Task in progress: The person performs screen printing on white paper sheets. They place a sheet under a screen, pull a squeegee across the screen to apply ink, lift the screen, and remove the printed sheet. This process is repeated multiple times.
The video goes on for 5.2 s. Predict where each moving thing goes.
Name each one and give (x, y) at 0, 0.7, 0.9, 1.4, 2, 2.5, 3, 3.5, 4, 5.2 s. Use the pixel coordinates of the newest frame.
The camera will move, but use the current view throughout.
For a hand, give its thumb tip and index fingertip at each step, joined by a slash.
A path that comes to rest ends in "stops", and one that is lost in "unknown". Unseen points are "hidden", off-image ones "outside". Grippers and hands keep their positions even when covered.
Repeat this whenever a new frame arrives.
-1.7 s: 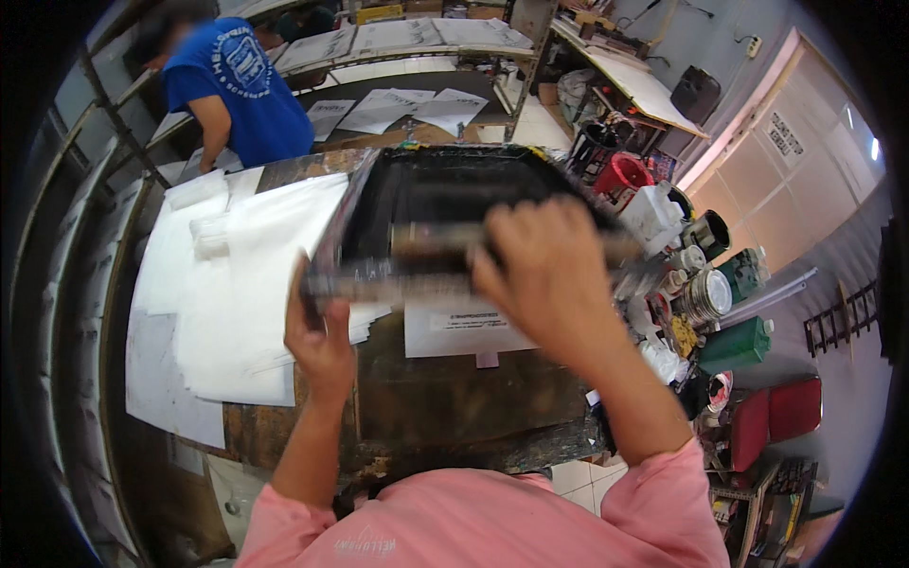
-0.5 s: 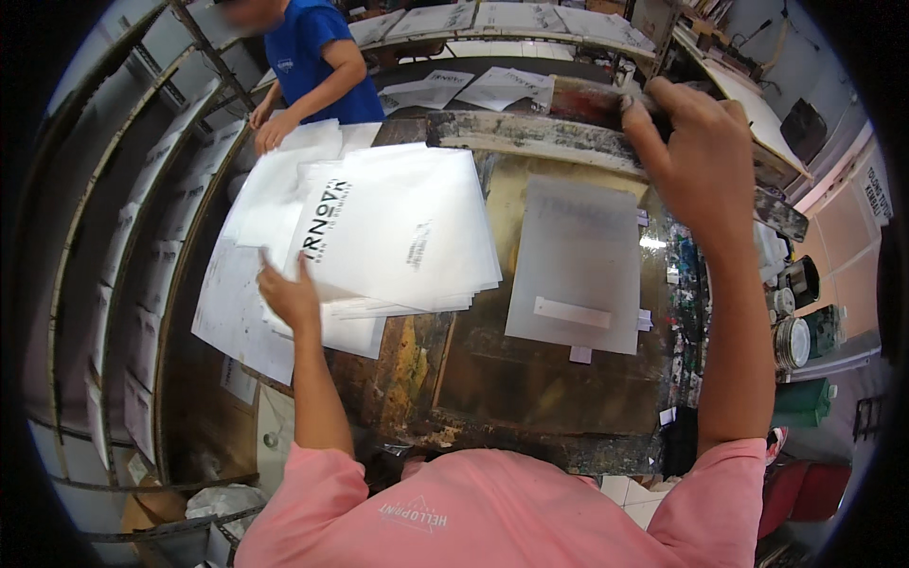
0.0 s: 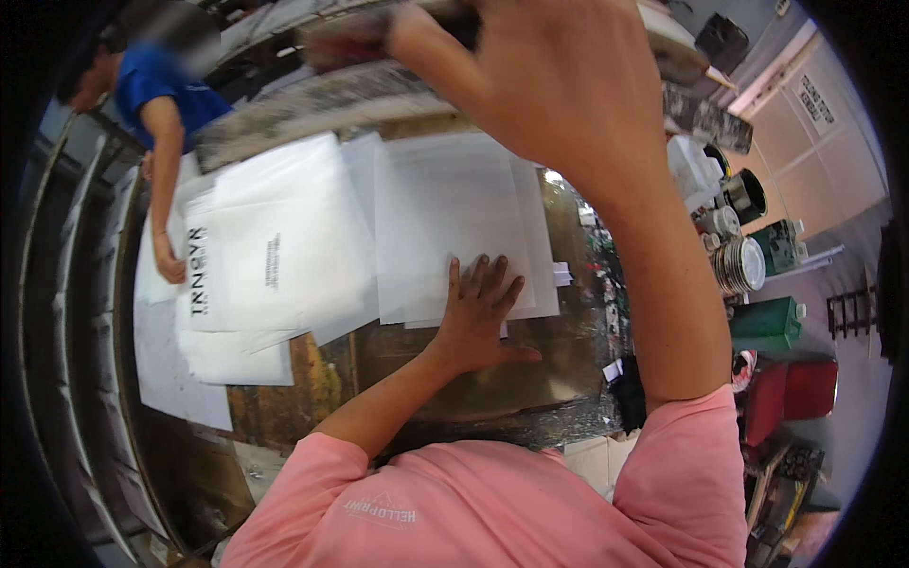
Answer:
screen printing frame: (440, 88) (441, 92) (466, 203) (468, 219) (458, 216) (428, 177) (382, 23) (380, 96) (412, 70) (476, 215)
wooden squeegee: (497, 35) (509, 46) (515, 270) (485, 252) (481, 157) (507, 167) (486, 94) (458, 18) (481, 10) (499, 332)
white paper sheet: (449, 230) (473, 237) (473, 237) (473, 237) (473, 237) (473, 237) (472, 232) (332, 272) (127, 247) (127, 247)
white paper sheet: hidden hidden (274, 239) (274, 239) (274, 239) (274, 239) (274, 239) (325, 231) (388, 223) hidden
left hand: (529, 358)/(511, 278) (431, 268)/(386, 215) (382, 328)/(330, 267) (410, 376)/(354, 316) (408, 372)/(346, 309) (335, 265)/(266, 223) (406, 152)/(404, 144) (237, 290)/(241, 293) (462, 318)/(430, 252) (406, 365)/(353, 306)
right hand: (411, 41)/(485, 10) (422, 57)/(495, 25) (461, 287)/(489, 249) (464, 272)/(463, 242) (449, 168)/(469, 156) (459, 189)/(494, 161) outside (426, 10)/outside (420, 12)/outside (464, 349)/(470, 318)

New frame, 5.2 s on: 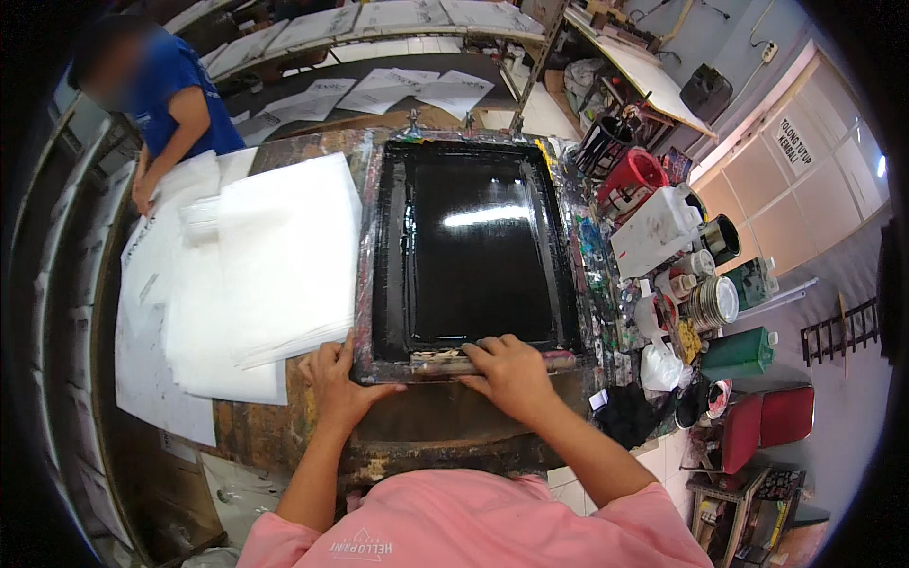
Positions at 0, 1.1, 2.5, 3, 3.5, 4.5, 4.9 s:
screen printing frame: (476, 253) (478, 253) (444, 152) (444, 128) (487, 130) (467, 260) (463, 259)
wooden squeegee: (494, 362) (496, 324) (512, 107) (525, 84) (499, 177) (476, 258) (471, 157)
white paper sheet: hidden hidden (284, 291) (239, 318) stops
white paper sheet: (284, 256) (284, 256) (284, 256) (432, 245) (483, 261) hidden hidden
left hand: (401, 392)/(351, 331) (394, 386)/(337, 327) (186, 322)/(182, 327) (493, 370)/(477, 302) (536, 406)/(532, 332) (396, 409)/(346, 346) (392, 409)/(334, 344)
right hand: (461, 377)/(468, 348) (456, 327)/(479, 302) (513, 113)/(535, 76) (491, 74)/(519, 49) (480, 17)/(534, 62) (454, 275)/(458, 247) (437, 165)/(454, 154)

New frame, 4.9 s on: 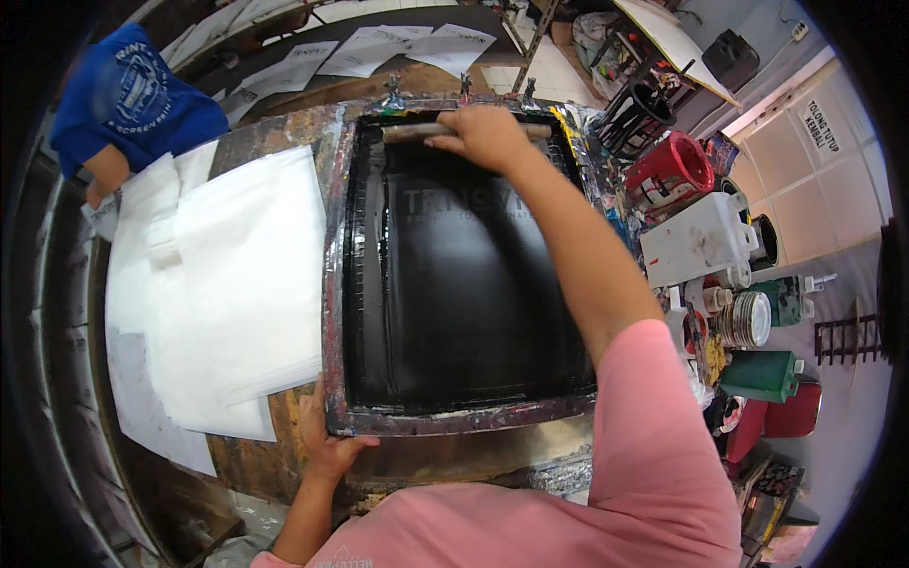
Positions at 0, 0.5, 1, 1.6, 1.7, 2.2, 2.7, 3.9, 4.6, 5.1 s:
screen printing frame: (462, 263) (485, 273) (423, 91) (365, 145) (358, 167) (386, 155) (435, 128) (465, 258) (467, 259) (466, 224)
wooden squeegee: (469, 132) (506, 386) (591, 6) outside (547, 34) (585, 42) hidden (472, 205) (490, 283) (580, 131)
white paper sheet: hidden hidden (512, 356) (380, 294) (320, 294) (228, 347) (228, 347) (228, 347) hidden hidden
white paper sheet: (244, 270) (244, 270) (244, 270) (244, 270) (244, 270) (296, 262) (479, 280) hidden hidden (476, 401)
left hand: (386, 444)/(318, 372) (366, 418)/(309, 359) (374, 178)/(366, 156) (245, 282)/(248, 287) (208, 328)/(214, 330) (409, 365)/(374, 290) (546, 425)/(539, 336) (397, 435)/(333, 373) (394, 420)/(325, 360) (315, 209)/(295, 192)
right hand: (425, 144)/(447, 129) (460, 391)/(489, 365) outside/(565, 25) outside/(588, 48) (543, 24)/(591, 35) (506, 36)/(565, 0) outside/(611, 98) (439, 227)/(450, 199) (450, 299)/(475, 275) (488, 99)/(565, 70)

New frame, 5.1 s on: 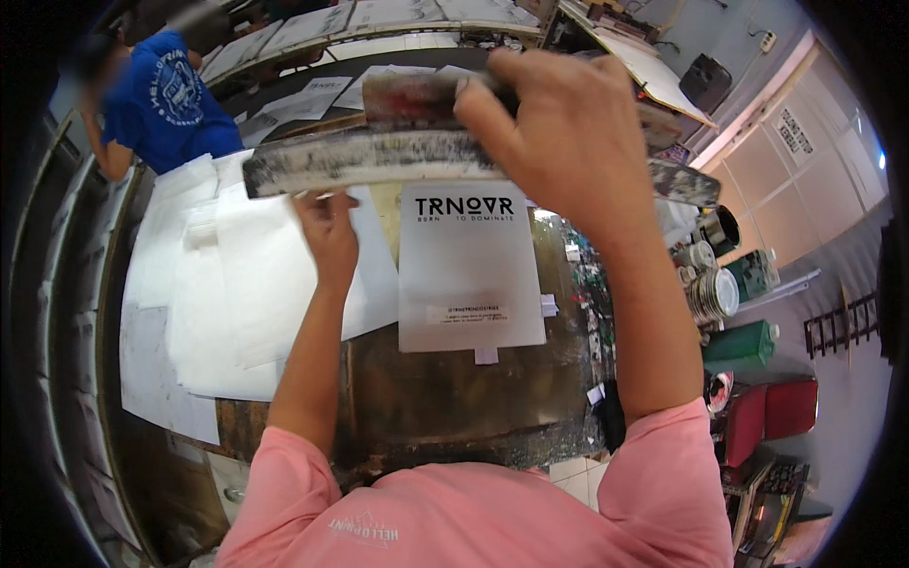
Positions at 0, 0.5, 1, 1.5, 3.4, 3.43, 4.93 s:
screen printing frame: (462, 156) (422, 66) (436, 160) (437, 115) (468, 251) (472, 252) (428, 143)
wooden squeegee: (511, 111) (502, 106) (492, 102) hidden (497, 318) (499, 330) (503, 95)
white paper sheet: (469, 267) (467, 231) (262, 312) (288, 308) hidden hidden hidden
white paper sheet: (284, 270) (284, 270) (284, 270) (462, 264) hidden hidden (218, 318)
left hand: (350, 194)/(334, 183) (387, 173)/(385, 173) (190, 319)/(170, 329) (518, 386)/(508, 309) (389, 377)/(335, 322) (388, 372)/(334, 320) (244, 300)/(205, 283)
right hand: (470, 98)/(505, 86) outside/(519, 29) (484, 102)/(511, 83) (457, 47)/(519, 97) (460, 325)/(483, 304) (462, 341)/(488, 318) (507, 94)/(540, 88)

